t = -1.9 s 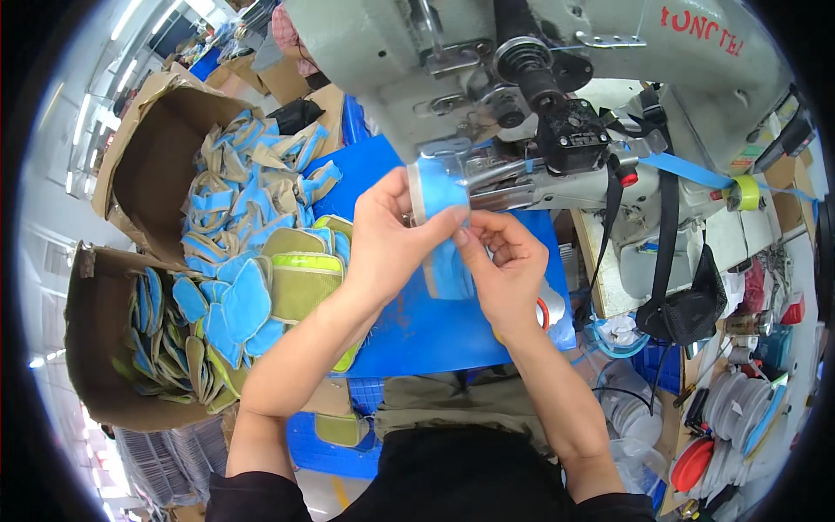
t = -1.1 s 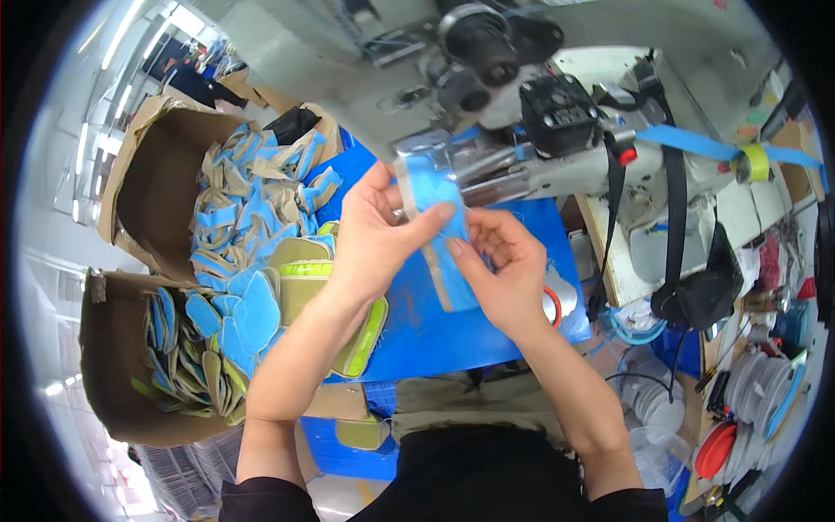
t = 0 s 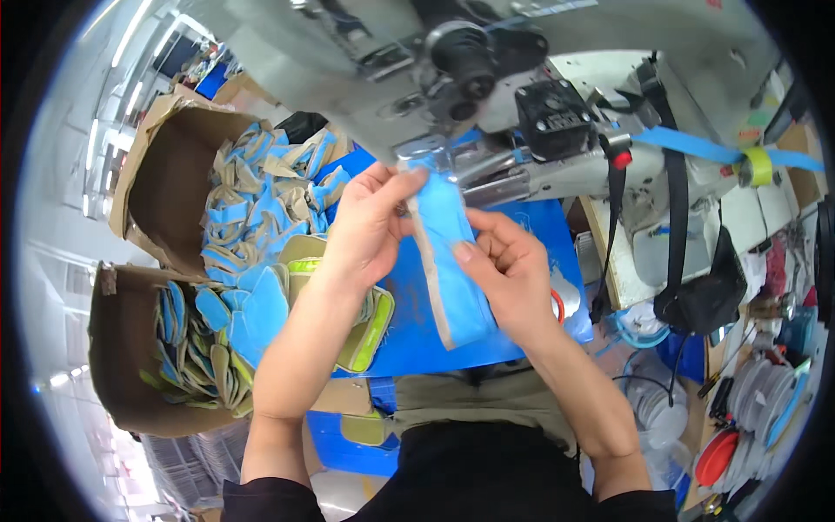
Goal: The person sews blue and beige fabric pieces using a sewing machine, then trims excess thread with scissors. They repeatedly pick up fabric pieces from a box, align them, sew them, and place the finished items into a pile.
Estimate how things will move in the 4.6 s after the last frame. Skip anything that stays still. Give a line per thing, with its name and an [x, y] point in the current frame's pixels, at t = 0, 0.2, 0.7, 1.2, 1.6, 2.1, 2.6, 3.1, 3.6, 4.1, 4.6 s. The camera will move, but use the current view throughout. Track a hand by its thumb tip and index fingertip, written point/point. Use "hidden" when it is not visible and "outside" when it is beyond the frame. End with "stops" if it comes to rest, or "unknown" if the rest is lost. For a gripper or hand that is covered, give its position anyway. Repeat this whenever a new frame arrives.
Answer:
blue-lined olive zip pouch: [447, 258] [447, 260] [449, 249] [451, 249] [452, 260] [446, 246] [438, 215] [429, 185] [425, 175] [403, 265] [403, 272]
red and orange scissors: [557, 305] [557, 305] [557, 305] [557, 305] [557, 305] [557, 305] [557, 305] [557, 305] [557, 305] [508, 298] [522, 317]
left hand: [418, 174]/[423, 166] [417, 165]/[424, 159] [422, 192]/[421, 171] [424, 180]/[418, 164] [417, 175]/[417, 163] [434, 191]/[423, 167] [431, 193]/[417, 161] [428, 184]/[431, 174] [435, 193]/[435, 188] [412, 283]/[409, 278] [410, 283]/[409, 277]
right hand: [453, 251]/[449, 216] [457, 241]/[449, 210] [560, 190]/[545, 189] [457, 226]/[454, 208] [456, 228]/[447, 211] [463, 221]/[452, 206] [465, 211]/[462, 200] unknown

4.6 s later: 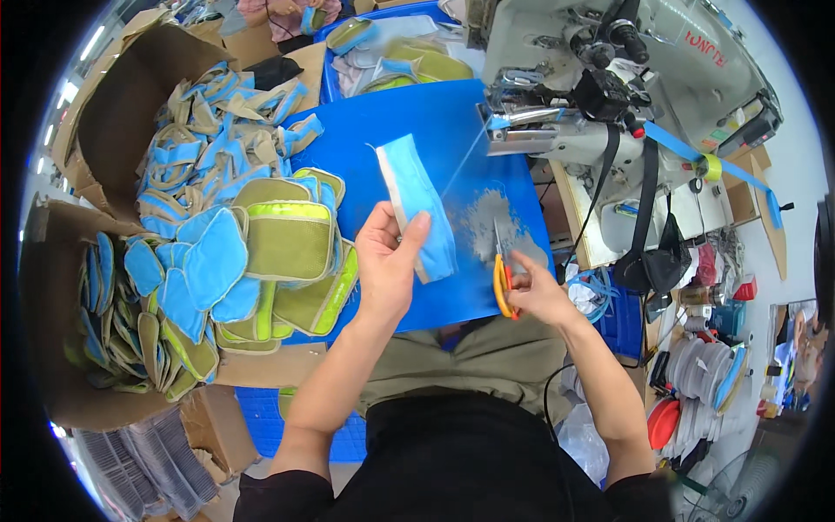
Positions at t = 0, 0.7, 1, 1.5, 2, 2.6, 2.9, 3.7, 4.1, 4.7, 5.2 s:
blue-lined olive zip pouch: [416, 206] [392, 255] [384, 271] [476, 330] [494, 393] [489, 367] [491, 369] [493, 348] [506, 338] [513, 378] [510, 380]
left hand: [425, 217]/[420, 213] [311, 249]/[340, 226] [314, 266]/[342, 241] [433, 309]/[433, 280] [448, 389]/[462, 375] [478, 393]/[479, 377] [488, 375]/[488, 377] [483, 362]/[474, 360] [480, 348]/[489, 335] [475, 381]/[493, 379] [476, 357]/[497, 371]
right hand: [507, 298]/[513, 260] [500, 273]/[524, 249] [506, 281]/[524, 259] [532, 338]/[523, 309] [515, 356]/[539, 373] [502, 346]/[530, 351] [499, 352]/[523, 353] [518, 332]/[522, 335] [511, 332]/[522, 346] [552, 328]/[551, 363] [561, 335]/[557, 369]

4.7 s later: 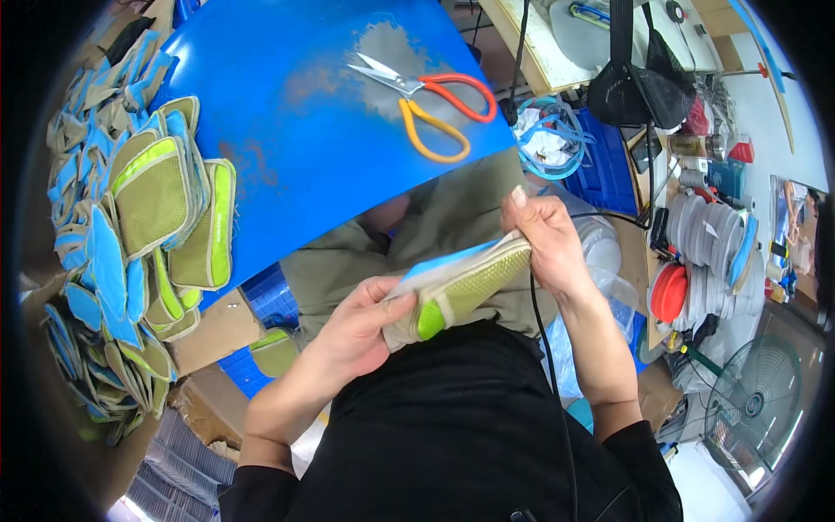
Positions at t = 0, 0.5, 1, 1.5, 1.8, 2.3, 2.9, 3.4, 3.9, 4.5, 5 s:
blue-lined olive zip pouch: [459, 287] [460, 273] [446, 228] [452, 256] [473, 249] [477, 230] [371, 214] [355, 112] outside stops
blue and beige zipper loop: hidden hidden hidden hidden hidden hidden hidden hidden hidden [126, 65] [157, 69]
left hand: [407, 296]/[436, 286] [395, 261]/[438, 273] [451, 190]/[463, 209] [376, 240]/[394, 226] [377, 241]/[428, 221] [353, 208]/[405, 195] [252, 204]/[295, 181] [233, 93]/[225, 99] [139, 94]/[138, 93] [128, 79]/[127, 78] unknown
right hand: [512, 190]/[524, 244] [529, 200]/[533, 253] [459, 201]/[456, 214] [533, 163]/[507, 183] [536, 164]/[516, 176] [535, 165]/[496, 174] [503, 174]/[454, 167] [452, 129]/[451, 100] [505, 168]/[502, 153] [500, 209]/[500, 198] [188, 198]/[170, 113]

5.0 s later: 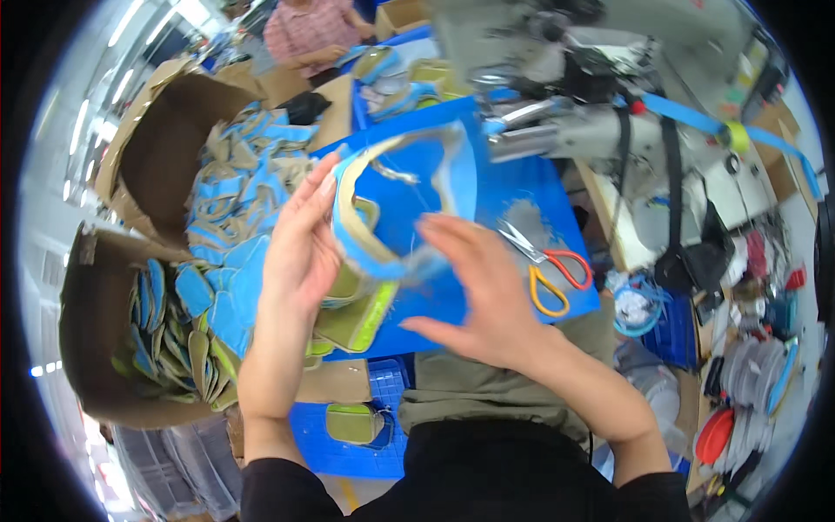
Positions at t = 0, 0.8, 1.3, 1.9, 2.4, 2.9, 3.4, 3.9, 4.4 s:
blue and beige zipper loop: [402, 202] [460, 318] [444, 301] [474, 310] [470, 314] [464, 314] [464, 315] [485, 382] [484, 378]
left hand: [315, 179]/[331, 157] [396, 209]/[416, 198] [366, 216]/[384, 196] [455, 296]/[477, 283] [438, 298]/[446, 275] [425, 300]/[427, 272] [422, 303]/[420, 271] [498, 458]/[531, 450] [456, 374]/[450, 312]
right hand: [417, 297]/[425, 248] [495, 418]/[504, 406] [500, 385]/[501, 376] [491, 349]/[500, 341] [496, 352]/[502, 316] [489, 342]/[500, 336] [490, 335]/[493, 331] [542, 392]/[535, 389] [550, 413]/[544, 411]

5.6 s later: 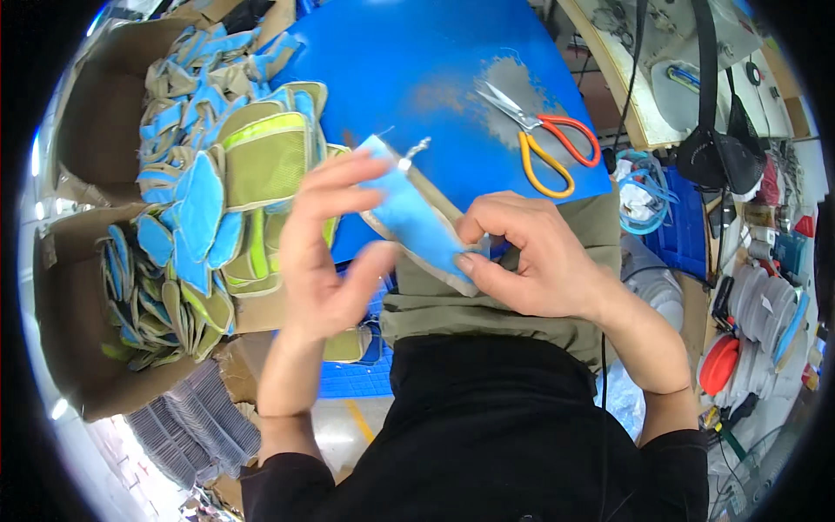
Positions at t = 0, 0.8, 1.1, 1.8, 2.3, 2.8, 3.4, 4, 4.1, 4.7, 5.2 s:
blue and beige zipper loop: [417, 215] [444, 232] [441, 227] [444, 222] [440, 228] [432, 237] [421, 241] [414, 242] [414, 242] [433, 252] [436, 252]
blue-backed green mesh panel: [201, 200] [201, 200] [201, 200] [201, 200] [201, 200] [201, 200] [201, 200] [203, 197] [203, 189] [154, 193] [201, 197]
left hand: [380, 238]/[372, 197] [429, 241]/[417, 231] [422, 233]/[407, 229] [422, 224]/[404, 225] [426, 227]/[407, 229] [423, 235]/[397, 234] [408, 237]/[386, 215] [217, 233]/[204, 212] [211, 229]/[204, 211] [143, 234]/[145, 216] [168, 232]/[159, 237]
right hand: [475, 262]/[483, 249] [468, 245]/[478, 230] [469, 244]/[479, 227] [478, 230]/[502, 226] [451, 233]/[457, 230] [445, 242]/[455, 239] [465, 243]/[477, 236] [482, 252]/[477, 247] [481, 256]/[478, 253] [496, 275]/[497, 269] [500, 279]/[499, 272]

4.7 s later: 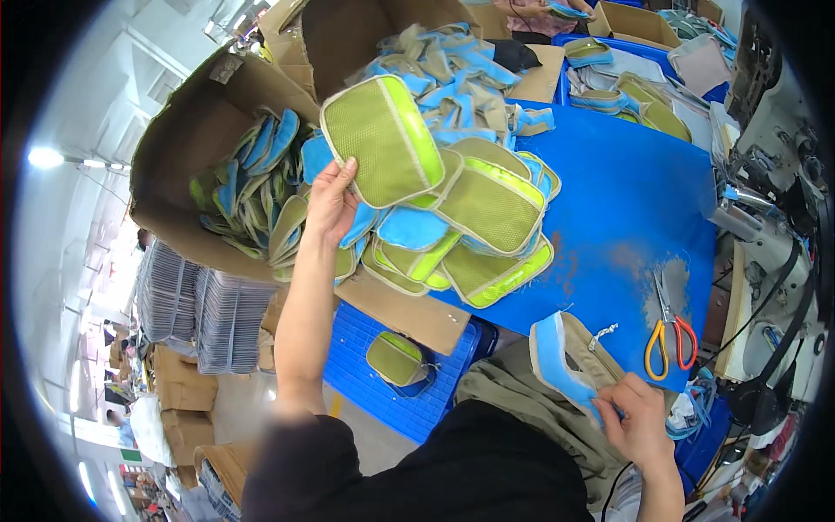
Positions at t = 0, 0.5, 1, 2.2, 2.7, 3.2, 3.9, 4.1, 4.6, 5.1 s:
blue and beige zipper loop: [574, 365] [574, 367] [570, 377] [585, 402] [582, 406] [606, 367] [601, 364] [602, 362] [613, 368] [617, 368]
blue-backed green mesh panel: [382, 140] [405, 176] [417, 179] stops
green mesh panel with lime stripe: [492, 206] [492, 206] [493, 204] [599, 282] [599, 317] [621, 324] [634, 323] [630, 332] [639, 352] [641, 355]
left hand: [350, 161]/[361, 150] [361, 176]/[346, 171] [485, 230]/[484, 239] [534, 303]/[553, 287] [577, 314]/[584, 300] [616, 293]/[620, 282] [604, 352]/[599, 341] [595, 336]/[597, 327] [601, 342]/[601, 336] [600, 342]/[595, 339]
right hand: [599, 404]/[604, 401] [599, 408]/[604, 403] [584, 419]/[587, 414] [576, 436]/[578, 430] [578, 445]/[579, 435] [629, 364]/[636, 360] [629, 375]/[638, 370] [623, 376]/[631, 373] [635, 382]/[639, 380] [642, 378]/[651, 386]

